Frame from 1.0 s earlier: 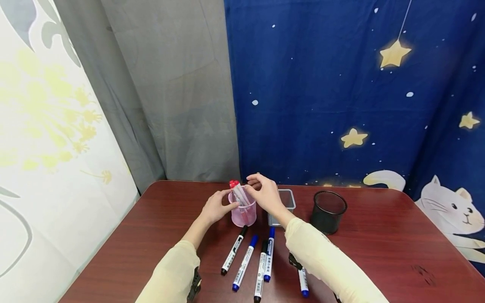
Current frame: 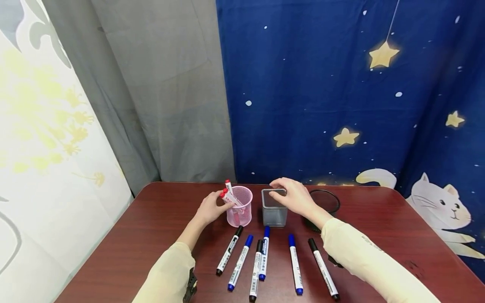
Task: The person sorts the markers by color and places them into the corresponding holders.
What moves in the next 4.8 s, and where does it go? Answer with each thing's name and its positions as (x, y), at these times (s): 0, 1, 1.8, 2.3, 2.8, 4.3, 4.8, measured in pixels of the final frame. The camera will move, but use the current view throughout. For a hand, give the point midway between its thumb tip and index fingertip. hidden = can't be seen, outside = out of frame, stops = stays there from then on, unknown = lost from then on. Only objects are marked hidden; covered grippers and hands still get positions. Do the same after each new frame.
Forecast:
left hand: (225, 198) (222, 197) (222, 235) (226, 251) (226, 256) (220, 259) (220, 260)
right hand: (266, 190) (279, 202) stops

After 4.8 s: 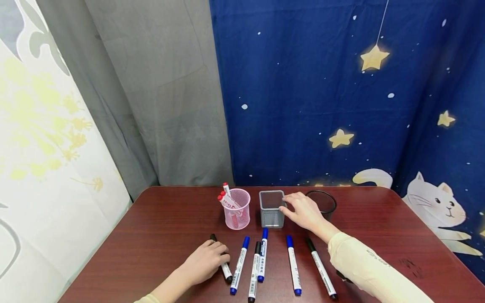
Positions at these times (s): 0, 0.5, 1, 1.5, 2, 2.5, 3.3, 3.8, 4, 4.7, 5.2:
white marker with blue cap: (239, 265) (239, 265) (241, 265) (241, 269) (239, 268) (243, 259) (255, 236) (261, 215) (262, 205) (267, 181) (265, 178)
left hand: (219, 263) (227, 263) (236, 265) (238, 269) (234, 267) (239, 260) (252, 239) (259, 216) (259, 207) (265, 182) (263, 179)

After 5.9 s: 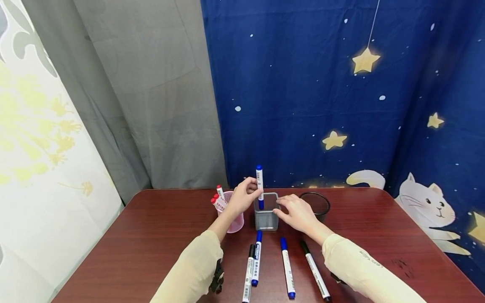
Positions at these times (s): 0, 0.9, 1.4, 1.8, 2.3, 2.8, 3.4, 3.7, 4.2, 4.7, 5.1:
white marker with blue cap: (260, 188) (266, 209) stops
white marker with blue cap: (257, 258) (257, 258) (257, 258) (257, 258) (258, 259) (259, 260) (257, 265) (259, 268) (263, 271) (264, 267) (269, 261)
left hand: (257, 188) (249, 201) (259, 255) (256, 269) (254, 269) (255, 272) (255, 275) (257, 275) (266, 277) (271, 274) (272, 262)

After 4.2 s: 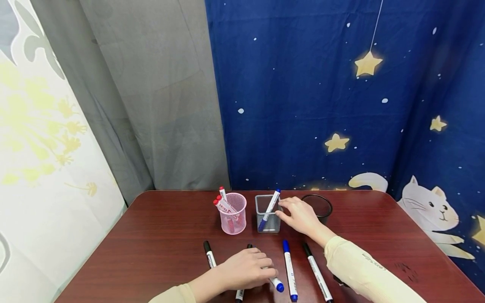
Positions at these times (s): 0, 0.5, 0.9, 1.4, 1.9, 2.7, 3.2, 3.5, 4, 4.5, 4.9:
white marker with blue cap: (265, 273) (267, 269) (271, 262) (271, 245) (269, 222) (266, 201) (265, 193) (264, 190) (263, 193) (271, 208) (271, 208)
left hand: (269, 279) (274, 276) (274, 264) (272, 243) (269, 217) (264, 195) (263, 187) (262, 183) (260, 185) (262, 196) (270, 225)

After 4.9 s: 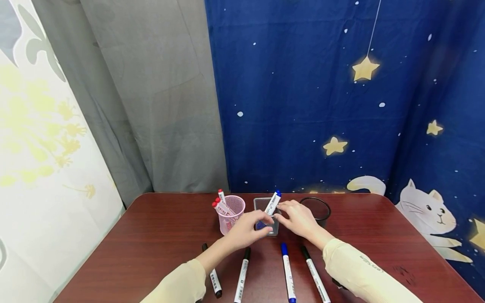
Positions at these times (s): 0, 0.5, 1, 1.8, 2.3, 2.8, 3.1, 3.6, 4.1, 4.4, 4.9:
white marker with blue cap: (288, 274) (288, 274) (288, 274) (288, 273) (282, 278) (276, 286) (281, 286) (284, 279) (279, 254) (270, 232) (262, 207)
left hand: (269, 228) (281, 265) (284, 288) (284, 290) (281, 295) (284, 302) (289, 299) (292, 284) (281, 252) (271, 227) (260, 199)

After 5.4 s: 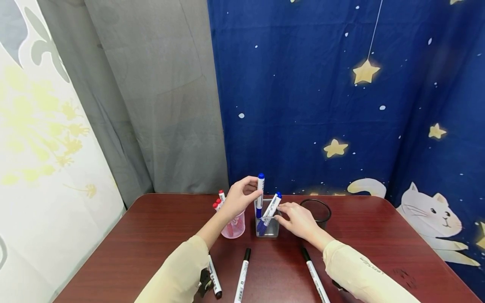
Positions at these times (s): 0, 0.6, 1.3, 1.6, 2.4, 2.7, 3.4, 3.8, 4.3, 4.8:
white marker with blue cap: (260, 196) (263, 191) (271, 218) stops
left hand: (258, 188) (261, 182) (260, 193) (260, 203) (265, 241) (259, 249) (232, 265) (219, 271) (211, 272) (210, 271)
right hand: (272, 213) (272, 213) (273, 215) (273, 215) (280, 208) (295, 202) (321, 209) (321, 213) stops

